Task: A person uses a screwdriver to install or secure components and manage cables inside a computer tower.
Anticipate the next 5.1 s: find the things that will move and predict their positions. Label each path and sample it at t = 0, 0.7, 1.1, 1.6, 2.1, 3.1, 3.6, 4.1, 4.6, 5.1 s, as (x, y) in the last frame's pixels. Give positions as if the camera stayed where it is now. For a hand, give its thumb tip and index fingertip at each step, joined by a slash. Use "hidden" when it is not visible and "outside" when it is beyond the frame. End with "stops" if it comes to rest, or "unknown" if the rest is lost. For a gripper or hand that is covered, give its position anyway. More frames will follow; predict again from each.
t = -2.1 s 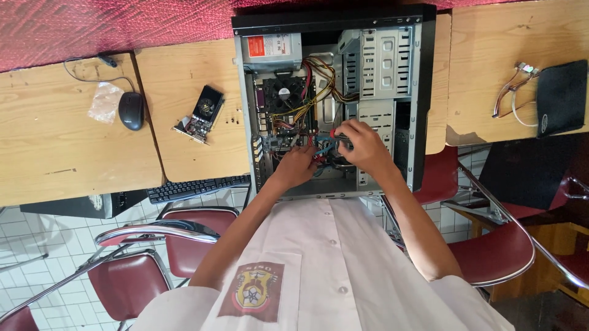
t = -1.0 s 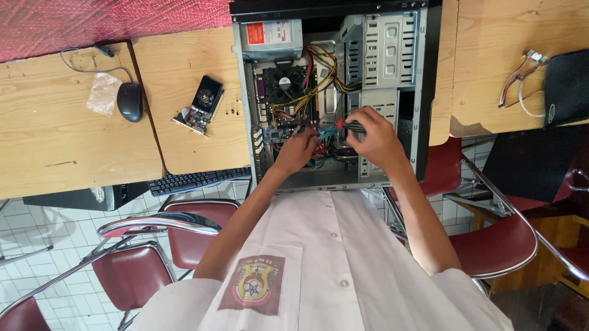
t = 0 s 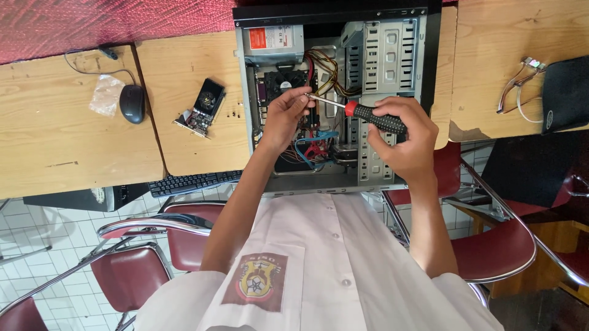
red and black screwdriver: (361, 111) (359, 115) (361, 115) (357, 121) (338, 132) (332, 132) (326, 131) stops
left hand: (305, 97)/(310, 88) (305, 102)/(309, 93) (305, 105)/(310, 96) (324, 146)/(322, 129) (319, 155)/(320, 143) stops
right hand: (373, 121)/(375, 111) (370, 125)/(373, 118) (372, 124)/(375, 115) (364, 129)/(361, 118) (343, 137)/(339, 128) (334, 137)/(330, 129) (326, 136)/(323, 123) (322, 137)/(324, 114) (322, 138)/(326, 121) (327, 144)/(326, 128)

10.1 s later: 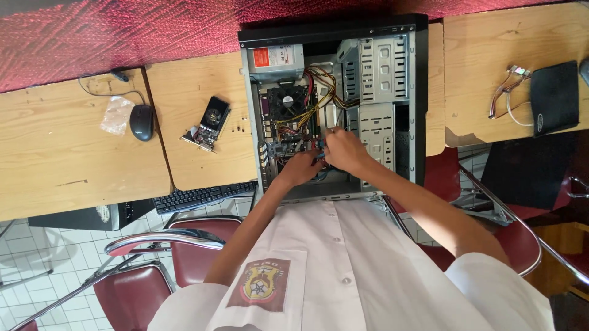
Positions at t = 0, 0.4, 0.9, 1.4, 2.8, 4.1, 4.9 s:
red and black screwdriver: (326, 143) (328, 141) (355, 117) (317, 97) (439, 84) (416, 93) (407, 169)
left hand: (323, 162)/(322, 151) (323, 161)/(322, 150) (264, 105)/(268, 96) (254, 84)/(244, 75) (252, 86)/(241, 74) (362, 175)/(362, 170) (364, 159)/(362, 159)
right hand: (325, 147)/(330, 137) (327, 144)/(333, 135) (353, 127)/(356, 114) (321, 111)/(324, 98) (424, 103)/(432, 98) (411, 108)/(417, 102) (406, 175)/(412, 165)

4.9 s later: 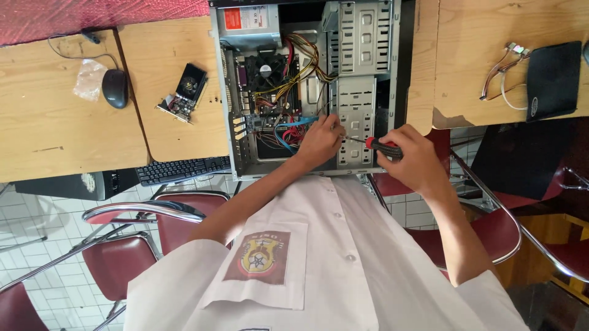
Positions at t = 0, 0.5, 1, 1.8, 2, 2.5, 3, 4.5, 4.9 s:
red and black screwdriver: (375, 144) (367, 147) (364, 146) (363, 145) (360, 143) (358, 141) (361, 138) (365, 136) (359, 142)
right hand: (375, 151)/(381, 141) (367, 153)/(374, 143) (364, 151)/(370, 141) (360, 152)/(369, 143) (356, 144)/(367, 143) (360, 148)/(360, 134) (362, 148)/(360, 129) (360, 141)/(366, 123) (361, 144)/(360, 127)

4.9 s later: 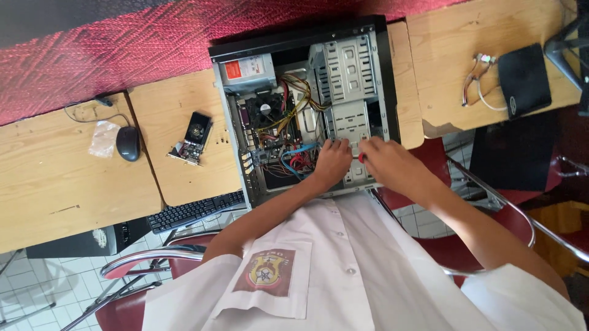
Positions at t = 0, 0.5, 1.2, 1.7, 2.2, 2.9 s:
red and black screwdriver: (363, 158) (362, 154) (395, 163) (391, 164) (391, 160) (395, 160)
left hand: (349, 150)/(345, 152) (350, 149)/(346, 151) (341, 148)/(337, 145) (334, 145)/(335, 142) (365, 158)/(366, 157) (366, 159)/(366, 158)
right hand: (365, 160)/(361, 144) (364, 155)/(366, 143) (400, 167)/(400, 158) (396, 171)/(394, 163) (395, 165)/(393, 149) (399, 163)/(401, 151)

